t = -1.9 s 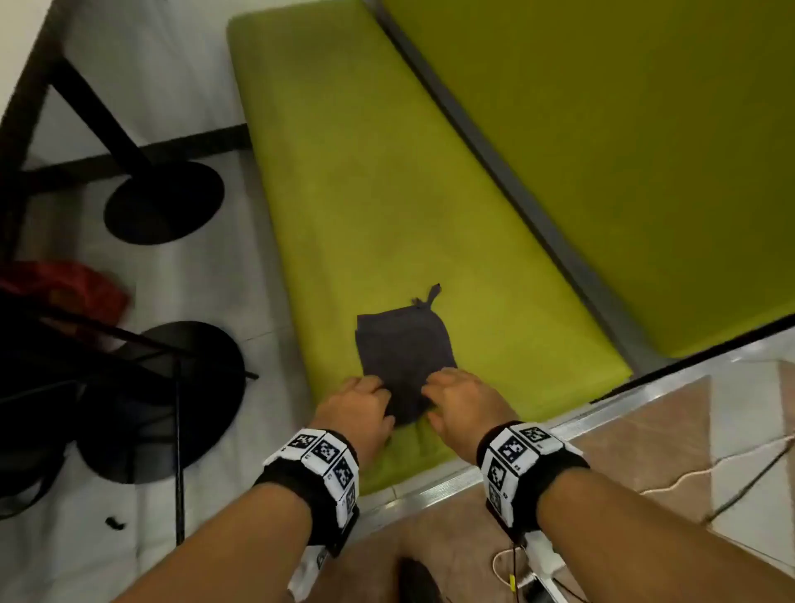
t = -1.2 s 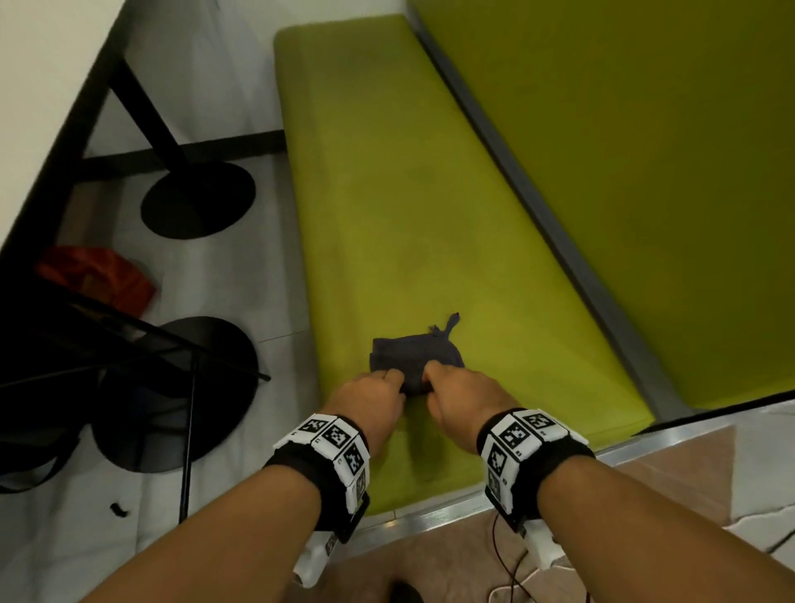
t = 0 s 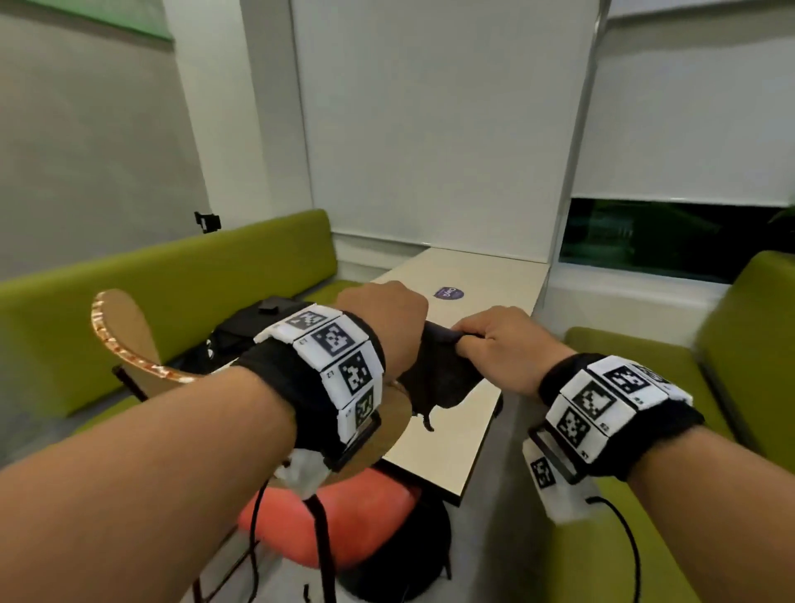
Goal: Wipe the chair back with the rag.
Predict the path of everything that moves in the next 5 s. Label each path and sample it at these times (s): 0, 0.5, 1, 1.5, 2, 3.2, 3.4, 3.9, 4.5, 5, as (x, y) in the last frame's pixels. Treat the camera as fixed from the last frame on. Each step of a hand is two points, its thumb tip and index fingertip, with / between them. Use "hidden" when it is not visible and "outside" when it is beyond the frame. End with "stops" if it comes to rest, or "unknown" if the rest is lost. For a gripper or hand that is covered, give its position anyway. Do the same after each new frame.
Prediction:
dark grey rag: (439, 370) (416, 421) (369, 421) (363, 428) (369, 405) (323, 427) (314, 409) (317, 409) (278, 407) (263, 406)
left hand: (414, 325)/(409, 323) (400, 383)/(400, 381) (332, 419)/(326, 349) (279, 425)/(261, 392) (253, 422)/(233, 399) (254, 427)/(223, 393) (253, 425)/(227, 393) (217, 421)/(224, 376) (199, 411)/(179, 385) (199, 412)/(173, 386)
right hand: (461, 341)/(445, 358) (422, 335)/(404, 364) (363, 375)/(361, 392) (330, 421)/(354, 394) (350, 427)/(341, 386) (281, 425)/(322, 394) (287, 393)/(322, 402) (276, 430)/(314, 388) (251, 395)/(279, 386) (228, 405)/(275, 388)

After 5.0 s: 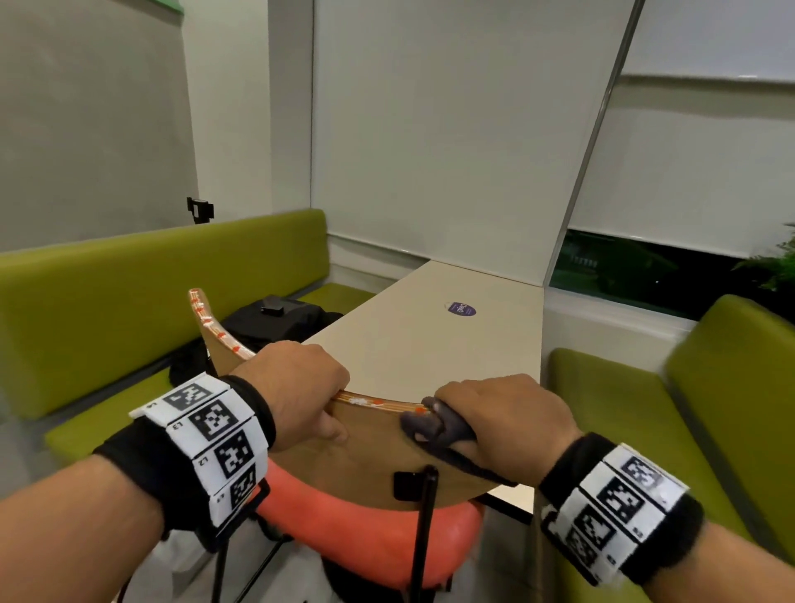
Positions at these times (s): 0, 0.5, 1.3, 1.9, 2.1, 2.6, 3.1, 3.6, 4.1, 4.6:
dark grey rag: (443, 433) (428, 433) (379, 422) (345, 414) (349, 413) (315, 400) (283, 394) (296, 399) stops
left hand: (353, 434)/(326, 406) (350, 439)/(322, 409) (299, 419)/(286, 388) (278, 404)/(268, 376) (280, 402)/(262, 374) (275, 400)/(265, 372) (245, 384)/(238, 356) (246, 385)/(238, 355) (245, 384)/(231, 353) (242, 387)/(242, 354)
right hand: (428, 434)/(434, 412) (398, 457)/(413, 432) (346, 431)/(376, 412) (323, 413)/(344, 411) (332, 413)/(336, 403) (296, 408)/(305, 401) (253, 396)/(283, 393) (255, 417)/(295, 402) (309, 413)/(295, 400) (300, 410)/(279, 390)

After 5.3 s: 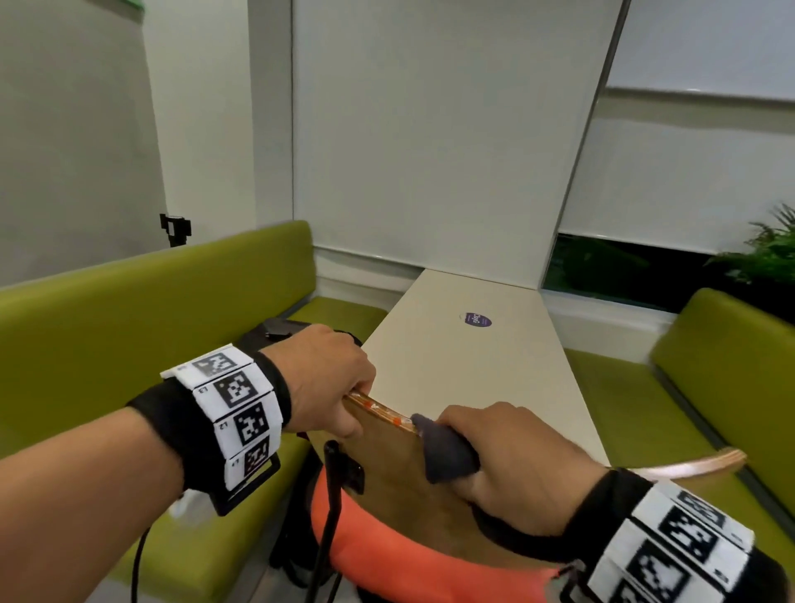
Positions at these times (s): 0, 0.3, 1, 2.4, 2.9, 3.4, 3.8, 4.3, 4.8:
dark grey rag: (446, 454) (397, 435) (397, 430) (335, 394) (325, 385) (311, 371) (333, 383) (274, 361) (270, 357)
left hand: (367, 431)/(355, 401) (328, 407)/(344, 350) (313, 389)/(306, 358) (311, 390)/(307, 354) (277, 383)/(290, 321) (252, 392)/(264, 332) (245, 385)/(256, 328) (229, 375)/(236, 323) (219, 368)/(226, 322)
right hand: (431, 462)/(432, 449) (381, 444)/(396, 435) (393, 440)/(379, 419) (309, 407)/(315, 405) (305, 401)/(307, 394) (298, 384)/(300, 376) (305, 391)/(307, 389) (285, 374)/(279, 351) (294, 360)/(288, 351)

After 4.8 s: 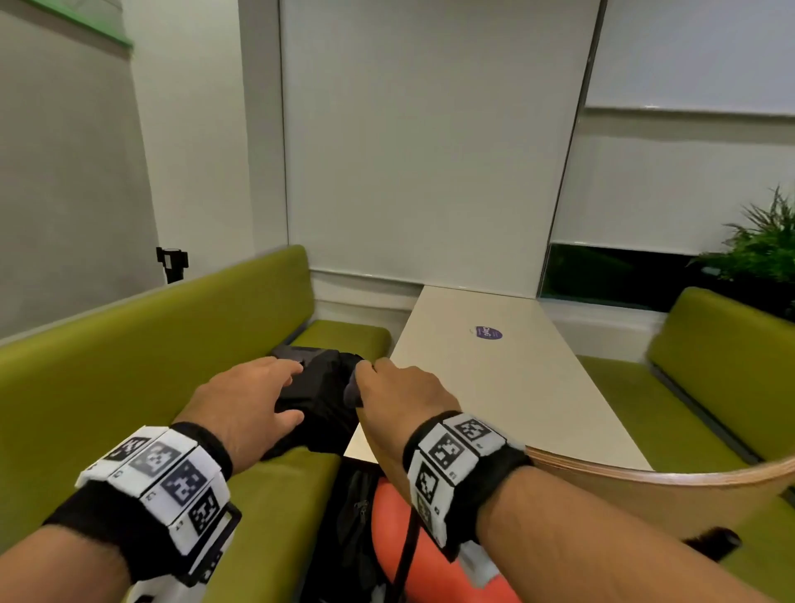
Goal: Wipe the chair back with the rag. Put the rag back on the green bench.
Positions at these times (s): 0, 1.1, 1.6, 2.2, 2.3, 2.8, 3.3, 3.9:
dark grey rag: (353, 390) (743, 482) (735, 455) (688, 451) (695, 451) outside outside outside
left hand: (307, 406)/(303, 358) (669, 420)/(621, 393) (748, 371)/(690, 358) (656, 401)/(629, 385) (666, 404)/(640, 392) outside outside outside
right hand: (379, 391)/(367, 382) (728, 466)/(722, 476) (683, 448)/(667, 418) (646, 440)/(605, 372) (656, 436)/(616, 373) outside/(792, 373) outside outside

